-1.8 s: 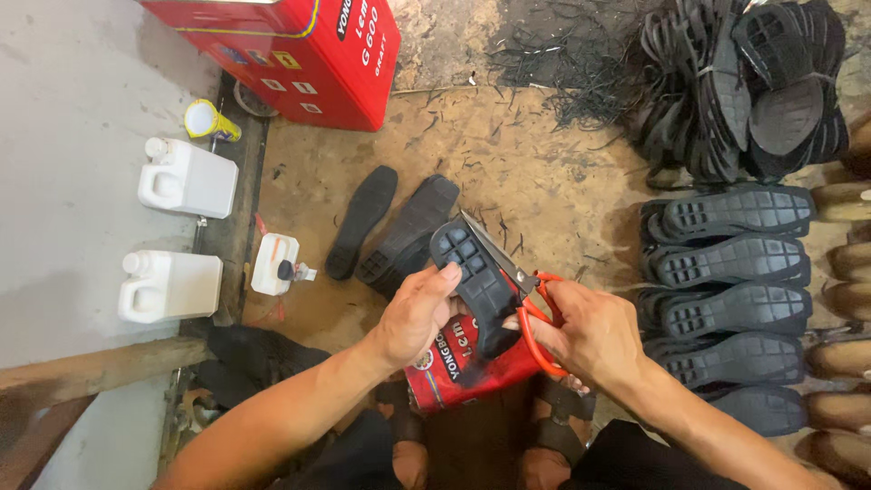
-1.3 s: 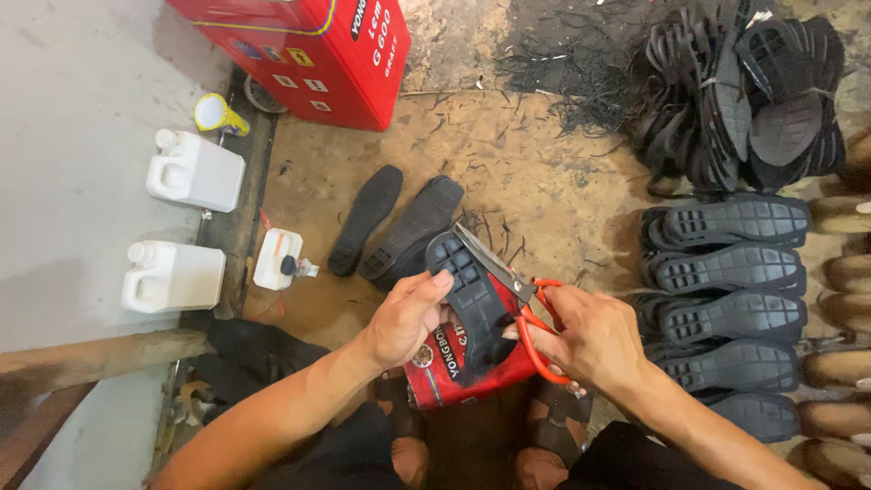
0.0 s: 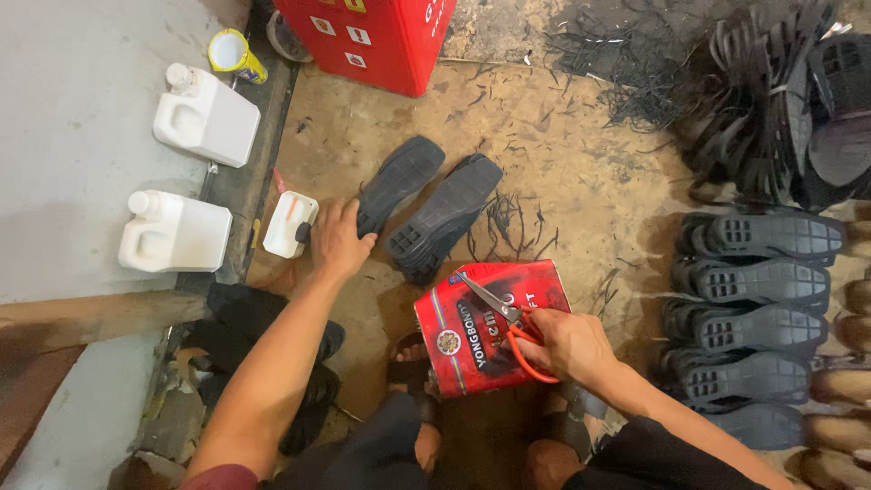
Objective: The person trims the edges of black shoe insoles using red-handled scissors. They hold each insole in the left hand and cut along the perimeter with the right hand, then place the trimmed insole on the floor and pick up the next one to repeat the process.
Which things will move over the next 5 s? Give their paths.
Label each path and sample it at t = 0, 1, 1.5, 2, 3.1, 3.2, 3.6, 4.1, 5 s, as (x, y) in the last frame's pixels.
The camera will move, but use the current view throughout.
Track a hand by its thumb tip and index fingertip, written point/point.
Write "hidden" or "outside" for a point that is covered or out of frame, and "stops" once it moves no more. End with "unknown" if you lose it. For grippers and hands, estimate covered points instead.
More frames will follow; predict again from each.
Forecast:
red-handled scissors: (512, 314) (507, 318) (519, 325) (604, 205) (638, 246) (630, 257) (632, 257) (608, 256) (612, 231)
black rubber shoe sole: (445, 207) (445, 207) (451, 206) (482, 123) (505, 184) (493, 185) (525, 199) (507, 192) (513, 188)
left hand: (382, 229)/(360, 185) (385, 214)/(363, 192) (433, 247)/(422, 216) (450, 165)/(472, 136) (517, 203)/(518, 159) (522, 197)/(521, 164) (541, 216)/(540, 184) (526, 211)/(527, 183) (524, 202)/(525, 178)
right hand: (511, 341)/(540, 332) (508, 346)/(535, 334) (524, 349)/(539, 334) (591, 239)/(602, 240) (625, 297)/(635, 275) (616, 313)/(638, 286) (613, 309)/(642, 283) (588, 305)/(629, 285) (602, 279)/(615, 260)

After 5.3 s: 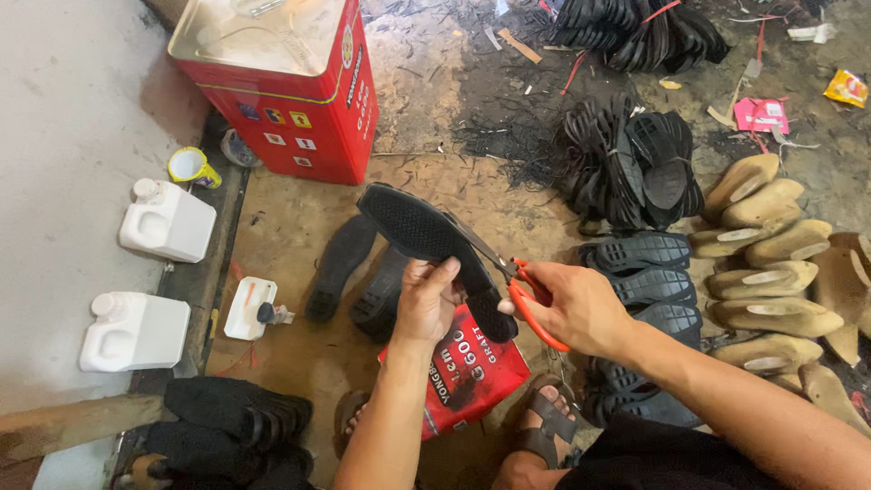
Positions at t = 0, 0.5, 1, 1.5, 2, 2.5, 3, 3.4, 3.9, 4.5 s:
red-handled scissors: (510, 271) (517, 274) (513, 275) (518, 273) (519, 269) (523, 268) (527, 261) (522, 266) (522, 262) (524, 271)
black rubber shoe sole: (438, 249) (450, 251) (449, 245) (452, 247) (452, 250) (461, 253) (452, 248) (465, 253) (469, 255) (457, 251)
left hand: (453, 264)/(452, 252) (462, 268)/(462, 246) (449, 258)/(443, 237) (450, 259)/(447, 241) (450, 259)/(449, 243) (461, 263)/(458, 243) (441, 248)/(442, 229) (457, 255)/(456, 232) (463, 259)/(461, 236) (438, 246)/(436, 220)
right hand: (505, 308)/(528, 289) (514, 314)/(535, 299) (512, 314)/(535, 299) (513, 314)/(540, 297) (516, 307)/(542, 292) (520, 308)/(544, 286) (527, 296)/(550, 285) (518, 307)/(547, 289) (518, 303)/(543, 283) (523, 309)/(543, 291)

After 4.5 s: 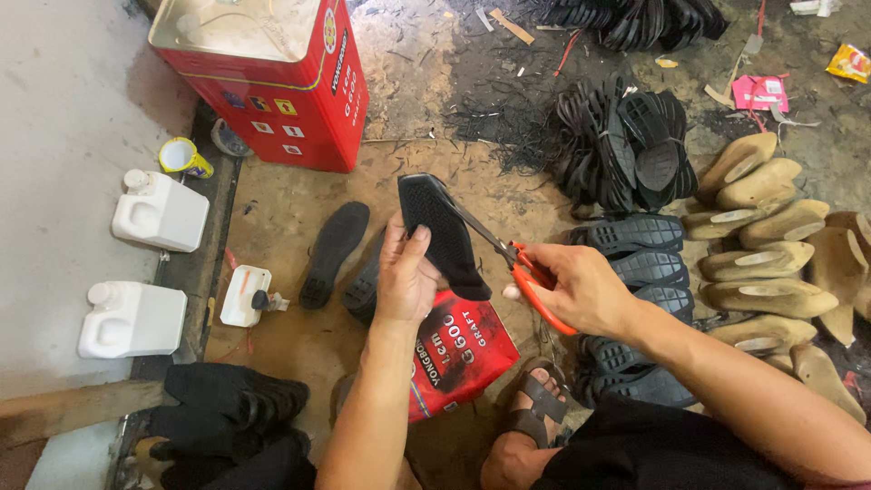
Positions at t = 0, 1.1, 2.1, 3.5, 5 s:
red-handled scissors: (509, 255) (499, 260) (510, 238) (523, 256) (503, 236)
black rubber shoe sole: (442, 235) (426, 232) (464, 249) (438, 260) (389, 217)
left hand: (424, 231)/(422, 205) (407, 228)/(405, 207) (450, 245)/(451, 224) (428, 258)/(436, 242) (416, 234)/(409, 210)
right hand: (508, 292)/(529, 274) (502, 296)/(519, 287) (501, 277)/(523, 253) (530, 291)/(555, 273) (492, 279)/(522, 246)

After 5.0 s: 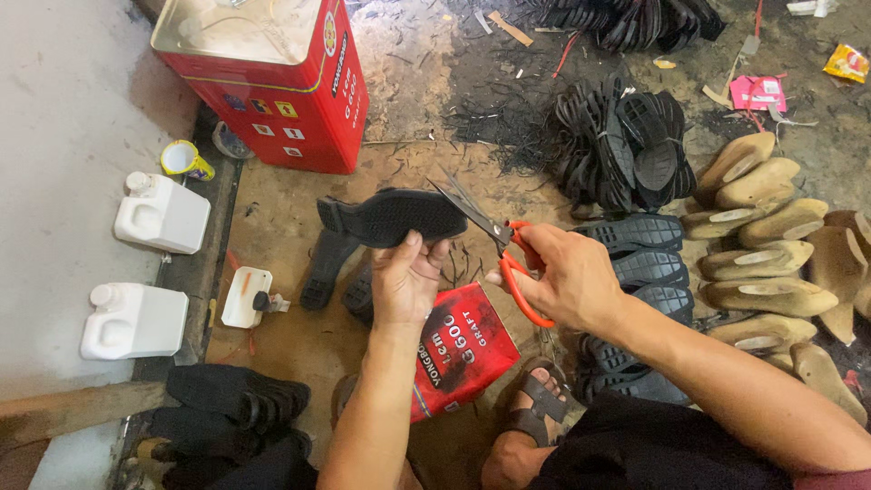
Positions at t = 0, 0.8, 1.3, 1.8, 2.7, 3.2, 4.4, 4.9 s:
red-handled scissors: (502, 235) (508, 258) (507, 257) (506, 257) (510, 259) (511, 261) (512, 264) (515, 253)
black rubber shoe sole: (389, 218) (371, 216) (372, 215) (378, 217) (393, 223) (395, 223) (401, 221) (415, 239)
left hand: (416, 234)/(409, 210) (397, 235)/(399, 214) (399, 236)/(400, 215) (401, 237)/(402, 216) (413, 244)/(416, 219) (412, 243)/(413, 219) (418, 239)/(404, 213) (408, 235)/(398, 217)
right hand: (492, 278)/(521, 245) (509, 300)/(540, 278) (508, 299)/(539, 275) (504, 299)/(533, 275) (512, 297)/(535, 277) (513, 298)/(532, 278) (513, 299)/(530, 277) (515, 286)/(533, 277)

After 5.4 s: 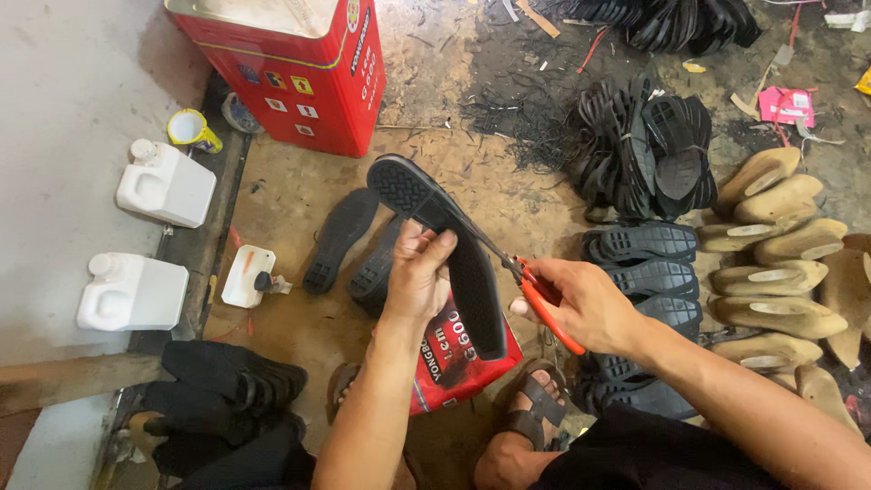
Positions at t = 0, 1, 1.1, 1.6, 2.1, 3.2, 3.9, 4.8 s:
red-handled scissors: (514, 267) (518, 260) (521, 260) (522, 259) (533, 250) (532, 254) (544, 265) (540, 245)
black rubber shoe sole: (456, 245) (480, 266) (484, 267) (480, 268) (493, 280) (474, 266) (442, 248) (431, 288)
left hand: (450, 236)/(444, 209) (464, 236)/(462, 217) (472, 240)/(470, 220) (470, 241)/(470, 220) (483, 251)/(485, 236) (450, 235)/(456, 214) (433, 246)/(441, 227) (388, 216)/(432, 189)
right hand: (513, 307)/(535, 295) (519, 293)/(522, 264) (524, 291)/(532, 276) (516, 295)/(537, 282) (529, 283)/(546, 274) (524, 296)/(558, 280) (556, 303)/(580, 284) (541, 281)/(558, 258)

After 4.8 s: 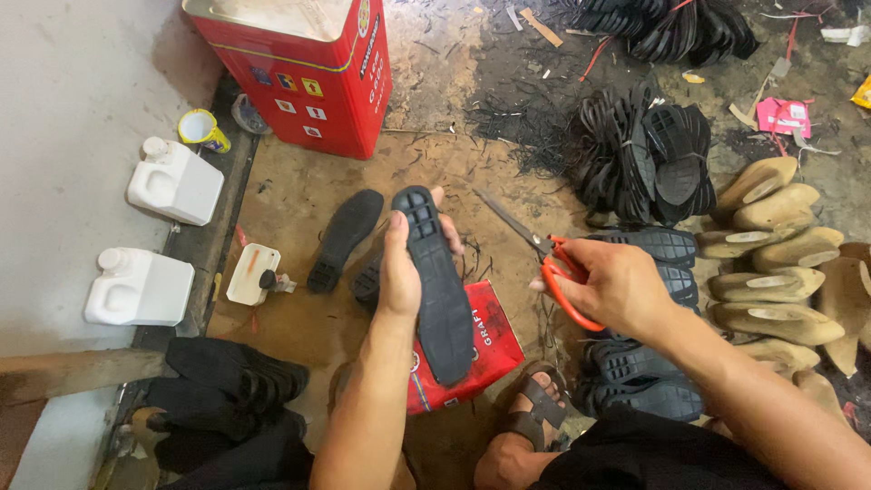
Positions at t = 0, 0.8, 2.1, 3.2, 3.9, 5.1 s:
red-handled scissors: (543, 246) (533, 250) (554, 239) (537, 252) (536, 250) (522, 267)
black rubber shoe sole: (437, 284) (476, 288) (439, 258) (353, 230) (343, 244) (343, 244)
black rubber shoe sole: (370, 276) (370, 276) (370, 276) (370, 276) (400, 170) (425, 202)
left hand: (395, 214)/(438, 190) (431, 224)/(482, 237) (419, 223)/(398, 179) (365, 242)/(343, 217) (384, 214)/(397, 192) (445, 244)/(431, 195)
right hand: (543, 281)/(560, 259) (536, 285)/(561, 262) (559, 274)/(574, 242) (546, 286)/(575, 268) (541, 280)/(571, 268) (518, 307)/(539, 289)

